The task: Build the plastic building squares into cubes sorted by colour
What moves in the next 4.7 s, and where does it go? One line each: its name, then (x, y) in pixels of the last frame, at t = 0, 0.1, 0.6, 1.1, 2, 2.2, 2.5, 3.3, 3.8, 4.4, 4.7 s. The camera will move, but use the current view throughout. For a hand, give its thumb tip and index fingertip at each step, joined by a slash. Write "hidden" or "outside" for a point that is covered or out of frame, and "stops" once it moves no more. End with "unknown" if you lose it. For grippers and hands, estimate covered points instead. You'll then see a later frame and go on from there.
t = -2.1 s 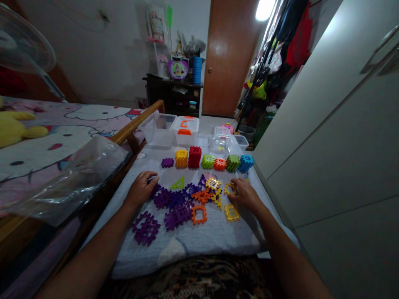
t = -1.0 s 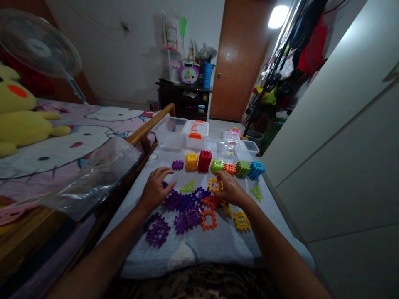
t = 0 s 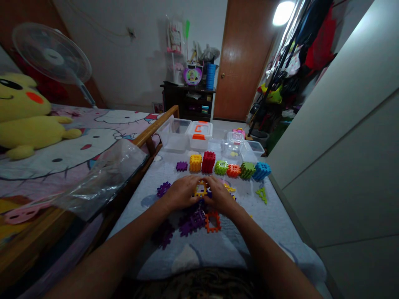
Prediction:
yellow square frame piece: (200, 190) (200, 190) (196, 154) (196, 156) (197, 156) (197, 156) (197, 156) hidden hidden hidden hidden
yellow square frame piece: (247, 224) (247, 224) (247, 224) (246, 223) (233, 197) (227, 199) (212, 182) (197, 156) stops
purple square piece: (164, 189) (164, 189) (164, 189) (164, 189) (164, 189) (164, 189) (164, 189) (164, 189) (164, 189) (169, 189) (179, 184)
left hand: (198, 198)/(205, 182) (198, 196)/(204, 182) (195, 162)/(196, 153) (194, 166)/(197, 155) (221, 204)/(236, 187) (221, 202)/(234, 189) (208, 189)/(214, 175) (194, 163)/(196, 153) (162, 192)/(170, 182) (168, 194)/(173, 189) (179, 183)/(182, 185)
right hand: (206, 196)/(199, 182) (207, 196)/(200, 181) (241, 200)/(238, 188) (251, 224)/(248, 203) (237, 188)/(230, 196) (229, 186)/(223, 198) (234, 184)/(230, 193) (245, 192)/(243, 196) (242, 193)/(241, 196) stops

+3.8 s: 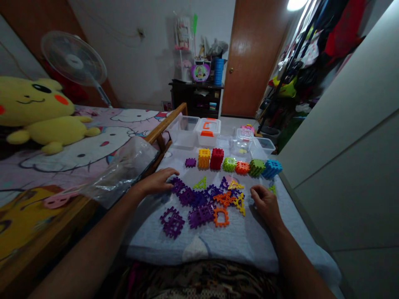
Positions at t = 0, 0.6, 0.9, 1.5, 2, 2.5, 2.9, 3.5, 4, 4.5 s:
purple square piece: (176, 184) (179, 183) (188, 179) (190, 181) (190, 181) (190, 181) (191, 182) (191, 179) (192, 161) (192, 161)
purple square piece: (186, 196) (186, 196) (186, 196) (184, 196) (187, 173) (190, 177) (189, 177) (190, 175) (191, 158) (191, 158)
left hand: (172, 186)/(180, 177) (178, 188)/(182, 184) (188, 178)/(191, 180) (185, 208)/(188, 191) (188, 176)/(193, 173) (191, 186)/(194, 174) (191, 188)/(192, 178) (191, 185)/(192, 176) (190, 166)/(192, 160) (189, 167)/(192, 164)

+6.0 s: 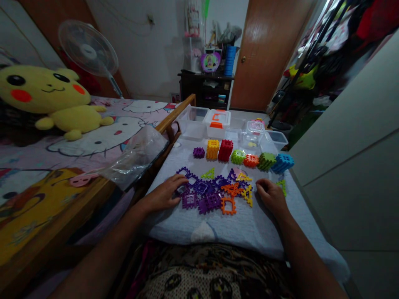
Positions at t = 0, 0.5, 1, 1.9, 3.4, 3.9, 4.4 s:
purple patterned square piece: (190, 201) (190, 200) (183, 198) (185, 192) hidden (176, 175) (176, 185)
left hand: (177, 197)/(189, 184) (189, 206)/(193, 198) (183, 195)/(186, 193) (177, 194)/(183, 189) unknown

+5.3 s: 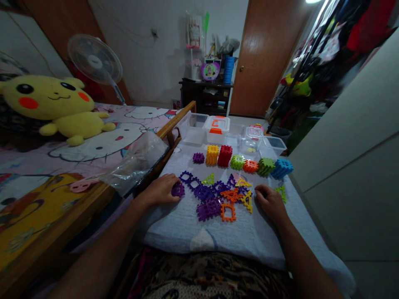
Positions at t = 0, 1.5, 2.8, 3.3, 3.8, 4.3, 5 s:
purple square frame piece: (178, 192) (199, 156) hidden hidden hidden hidden hidden
purple patterned square piece: (178, 189) (199, 153) stops
purple square piece: (203, 212) (203, 212) (189, 201) stops
solid purple square piece: (209, 208) (209, 208) (209, 208) (204, 210) (190, 197) (189, 201) (188, 200)
left hand: (177, 195)/(180, 186) (197, 162)/(202, 148) (187, 197)/(188, 194) (203, 219)/(204, 206) (189, 187)/(192, 189) (190, 203)/(190, 192) (189, 208)/(191, 193)

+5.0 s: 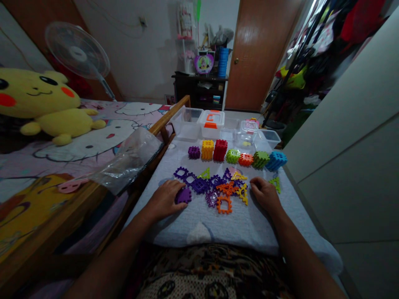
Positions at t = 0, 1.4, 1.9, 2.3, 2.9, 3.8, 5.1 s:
purple square piece: (185, 199) (194, 149) hidden hidden hidden hidden hidden
solid purple square piece: (183, 195) (194, 146) (195, 147) (195, 147) (195, 147) (195, 147) hidden
purple patterned square piece: (212, 199) (212, 199) (213, 199) (213, 200) (211, 200) (213, 194) (191, 145)
orange triangle piece: (226, 189) (226, 189) (226, 189) (226, 188) (229, 188) (246, 184) (243, 182)
left hand: (185, 204)/(187, 188) (194, 155)/(196, 145) (209, 209)/(215, 200) (211, 205)/(210, 208) (208, 209)/(211, 211) (208, 196)/(214, 187) (191, 151)/(193, 142)
right hand: (253, 185)/(249, 185) (252, 185)/(249, 186) (252, 185)/(249, 186) (238, 194)/(232, 182) (235, 192)/(231, 189) (255, 180)/(252, 179) (254, 183)/(251, 180)

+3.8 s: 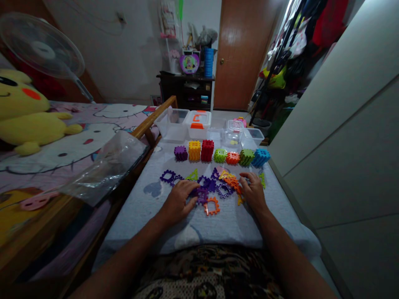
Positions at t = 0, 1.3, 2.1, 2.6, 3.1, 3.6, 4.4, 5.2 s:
purple patterned square piece: (200, 195) (178, 147) stops
dark blue square frame piece: (168, 176) (168, 176) (168, 176) (168, 176) (164, 168) (166, 172) stops
dark blue square frame piece: (177, 180) (177, 180) (177, 180) (177, 180) (177, 180) (177, 180) (166, 185) (166, 185)
left hand: (196, 198)/(201, 188) (177, 153)/(180, 144) (177, 169)/(181, 160) (167, 177)/(165, 174) (162, 168)/(162, 168) (169, 185)/(174, 178) (161, 185)/(168, 185) (167, 193)/(167, 183)

